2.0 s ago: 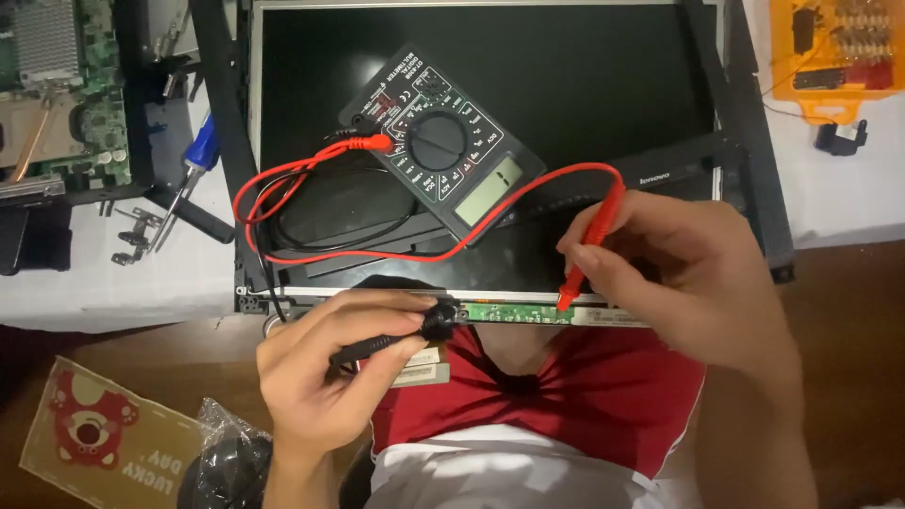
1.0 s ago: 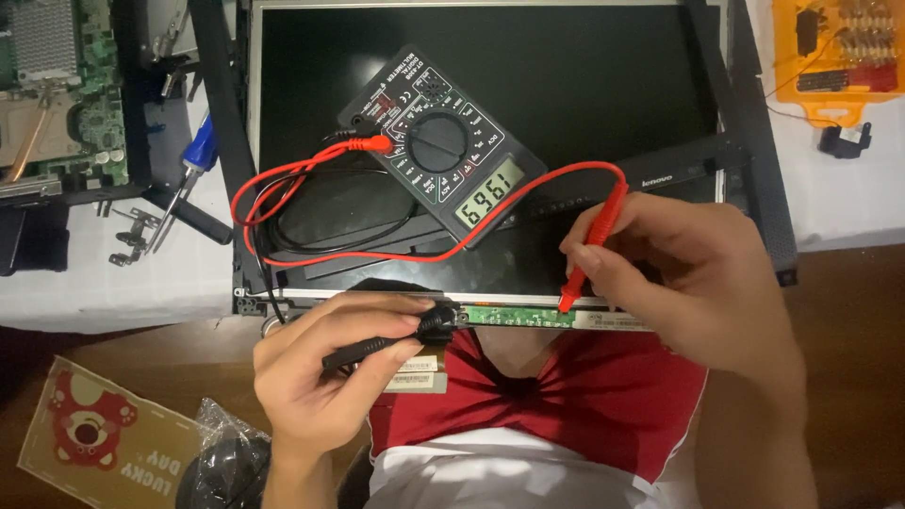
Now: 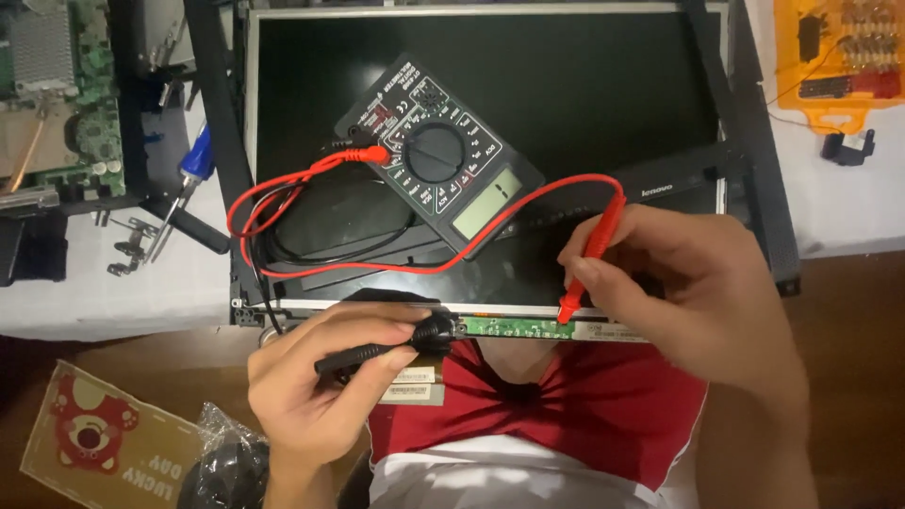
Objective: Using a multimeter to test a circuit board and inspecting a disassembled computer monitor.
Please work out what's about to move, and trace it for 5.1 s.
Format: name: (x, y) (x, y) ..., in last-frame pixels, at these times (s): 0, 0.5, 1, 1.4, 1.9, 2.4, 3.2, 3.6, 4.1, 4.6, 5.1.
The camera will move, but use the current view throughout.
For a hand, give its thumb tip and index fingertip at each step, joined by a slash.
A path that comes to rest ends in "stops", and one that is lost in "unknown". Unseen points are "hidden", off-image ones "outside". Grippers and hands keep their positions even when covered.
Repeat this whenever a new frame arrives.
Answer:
left hand: (413, 347)/(405, 333) (407, 337)/(400, 328) (399, 332)/(389, 320) (405, 337)/(396, 328) (409, 344)/(400, 333) stops

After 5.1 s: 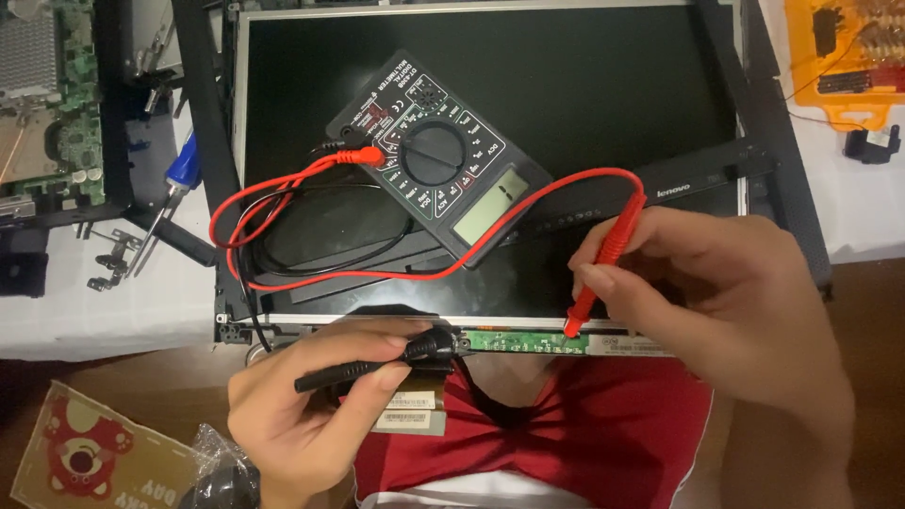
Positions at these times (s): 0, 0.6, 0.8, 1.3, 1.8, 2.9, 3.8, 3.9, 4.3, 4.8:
red multimeter probe: (604, 266) (603, 267) (604, 266) (605, 267) (606, 268) (604, 268) (602, 266) (601, 267) (601, 265) (591, 279)
right hand: (588, 271)/(584, 291) (590, 273)/(584, 288) (593, 274)/(583, 287) (593, 271)/(585, 290) (595, 274)/(588, 289) (593, 281)/(582, 282) (587, 282)/(575, 290) (584, 282)/(577, 289) (588, 279)/(579, 290) (579, 289)/(572, 299)

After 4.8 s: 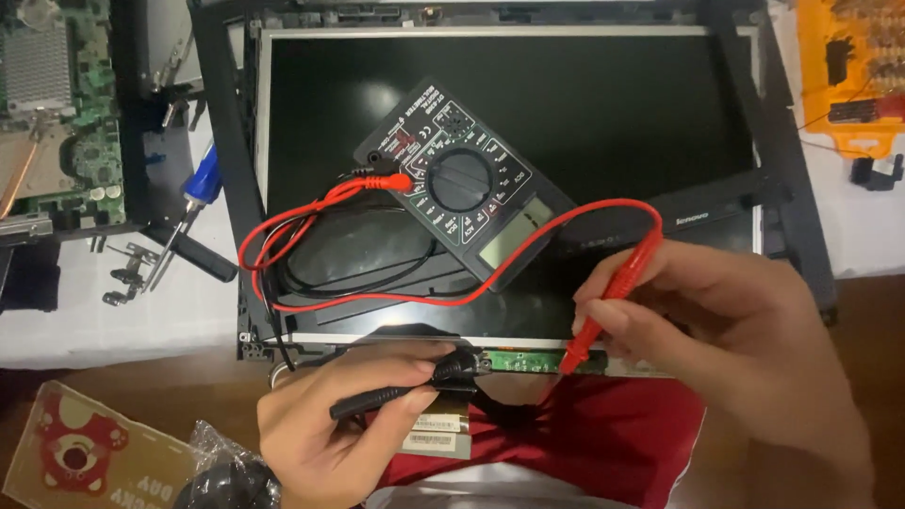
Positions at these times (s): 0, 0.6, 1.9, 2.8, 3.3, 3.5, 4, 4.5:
red multimeter probe: (611, 303) (610, 293) (610, 292) (603, 293) (600, 294) stops
right hand: (600, 313)/(592, 321) (601, 303)/(586, 311) (601, 302)/(586, 315) (596, 309)/(584, 316) (596, 308)/(583, 310) (590, 311)/(581, 314) (590, 309)/(580, 315) (585, 312)/(573, 310)

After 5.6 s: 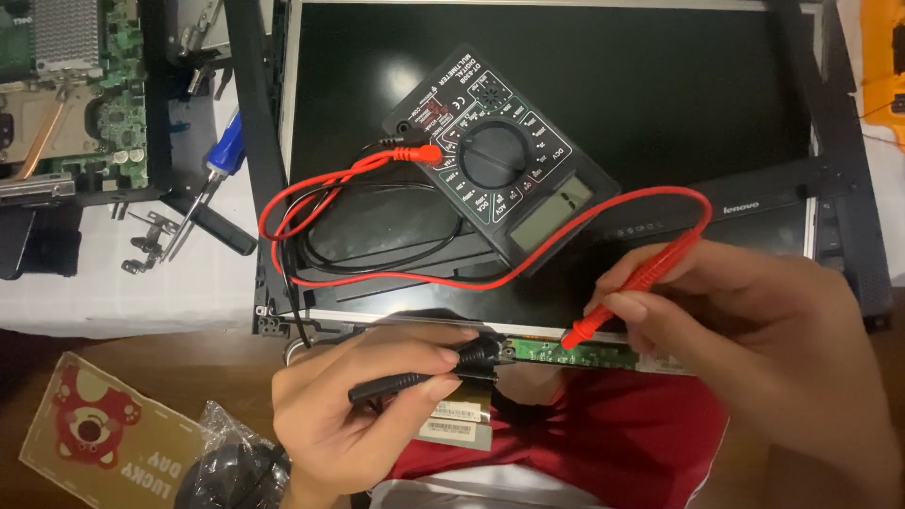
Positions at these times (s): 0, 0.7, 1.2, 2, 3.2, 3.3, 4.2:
red multimeter probe: (631, 290) (629, 290) (626, 286) (637, 287) (643, 286) stops
black multimeter probe: (419, 375) (418, 375) (418, 374) (417, 374) (427, 377) (433, 382) (432, 393)
left hand: (449, 367)/(446, 365) (448, 368)/(445, 366) (448, 368)/(444, 367) (450, 369)/(443, 365) (463, 376)/(457, 360) (470, 379)/(462, 364) (476, 392)/(474, 367)

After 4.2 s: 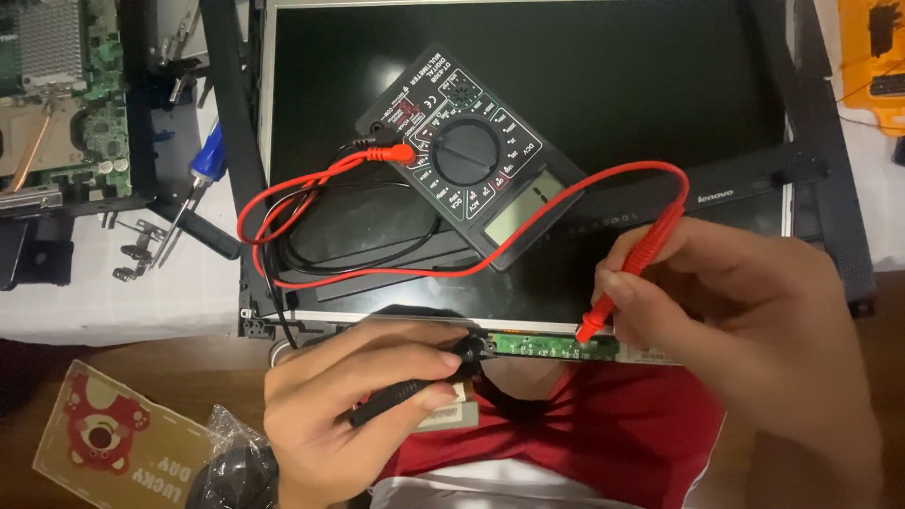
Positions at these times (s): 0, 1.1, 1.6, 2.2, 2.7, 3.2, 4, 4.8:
red multimeter probe: (628, 274) (647, 278) (642, 275) (647, 274) (648, 277) (671, 272) stops
black multimeter probe: (412, 387) (451, 382) (447, 379) (420, 348) (410, 352) (263, 400) (305, 425) (311, 463)
left hand: (455, 385)/(453, 361) (498, 378)/(494, 369) (495, 375)/(488, 361) (453, 346)/(452, 338) (439, 345)/(443, 346) (295, 399)/(295, 377) (340, 408)/(342, 390) outside/(276, 506)
right hand: (609, 283)/(603, 305) (623, 281)/(628, 309) (619, 278)/(624, 306) (623, 278)/(623, 304) (629, 281)/(627, 302) (643, 277)/(625, 275) (652, 265)/(633, 282) (648, 271)/(630, 279)

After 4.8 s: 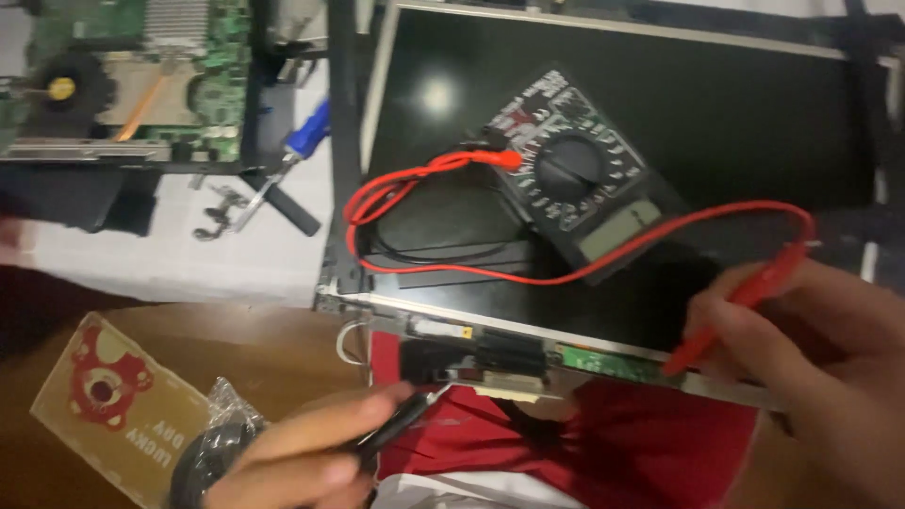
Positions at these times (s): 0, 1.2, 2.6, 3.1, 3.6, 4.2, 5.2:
black multimeter probe: (376, 438) (530, 389) (521, 395) stops
left hand: outside/(349, 473) (584, 383)/(565, 377) (565, 391)/(560, 383) (566, 395)/(560, 386) stops
right hand: (710, 304)/(688, 310) (710, 313)/(708, 343) (717, 311)/(710, 340) (714, 311)/(708, 334) (714, 313)/(705, 334) (712, 306)/(704, 320) (702, 314)/(699, 337)

